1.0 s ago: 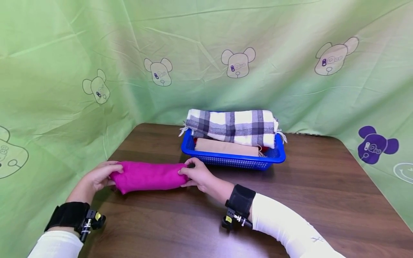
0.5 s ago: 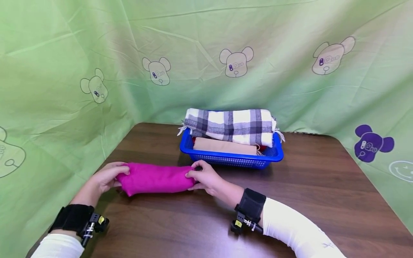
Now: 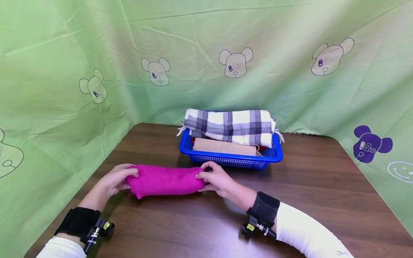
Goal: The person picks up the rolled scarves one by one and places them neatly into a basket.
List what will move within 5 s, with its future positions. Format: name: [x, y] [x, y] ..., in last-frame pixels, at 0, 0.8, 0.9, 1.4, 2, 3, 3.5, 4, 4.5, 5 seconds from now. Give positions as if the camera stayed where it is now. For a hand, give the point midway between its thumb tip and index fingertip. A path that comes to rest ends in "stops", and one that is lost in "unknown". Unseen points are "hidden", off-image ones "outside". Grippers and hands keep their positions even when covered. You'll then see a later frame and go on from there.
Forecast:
rolled magenta scarf: [166, 181] [185, 183] [187, 184] [198, 186] [212, 189] [224, 188] [225, 179] [225, 165] [224, 145] [222, 128]
left hand: [137, 175] [155, 177] [157, 177] [168, 179] [181, 181] [191, 179] [191, 169] [189, 156] [188, 135] [188, 119]
right hand: [198, 176] [219, 179] [221, 179] [233, 182] [247, 186] [261, 184] [264, 175] [265, 160] [266, 136] [263, 116]

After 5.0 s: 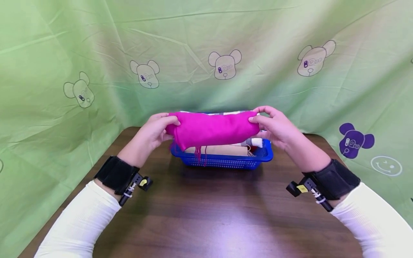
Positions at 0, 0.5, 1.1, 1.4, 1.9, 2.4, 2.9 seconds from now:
rolled magenta scarf: [214, 129] [215, 119] [218, 111] [217, 113] [218, 122] [219, 136] hidden
left hand: [179, 121] [182, 110] [185, 103] [184, 106] [187, 114] [190, 128] unknown
right hand: [253, 115] [254, 105] [255, 97] [255, 99] [253, 110] [252, 127] unknown

